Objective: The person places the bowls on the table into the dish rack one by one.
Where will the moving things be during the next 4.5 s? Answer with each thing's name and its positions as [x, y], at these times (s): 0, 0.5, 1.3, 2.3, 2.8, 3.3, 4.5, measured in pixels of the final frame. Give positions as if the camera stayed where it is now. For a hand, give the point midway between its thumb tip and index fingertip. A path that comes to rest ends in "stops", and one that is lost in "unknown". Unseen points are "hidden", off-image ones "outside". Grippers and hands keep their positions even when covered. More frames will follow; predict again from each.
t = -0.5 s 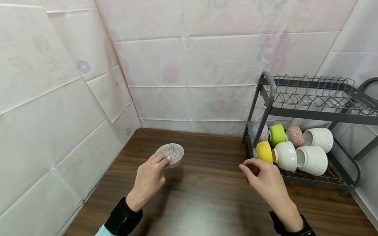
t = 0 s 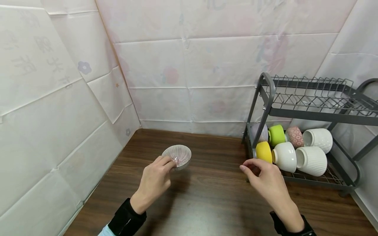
small striped ceramic bowl: [177, 157] [187, 158] [208, 164] [217, 165] [222, 165] [232, 163] [286, 152]
left hand: [167, 169] [177, 170] [195, 175] [205, 175] [211, 174] [208, 166] [208, 165]
right hand: [238, 168] [235, 170] [223, 173] [222, 177] [227, 177] [240, 173] [298, 162]

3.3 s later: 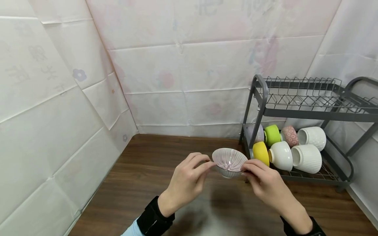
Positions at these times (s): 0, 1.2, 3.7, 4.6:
small striped ceramic bowl: [229, 163] [282, 150] [325, 160] [327, 160]
right hand: [237, 172] [293, 160] [329, 161] [290, 165]

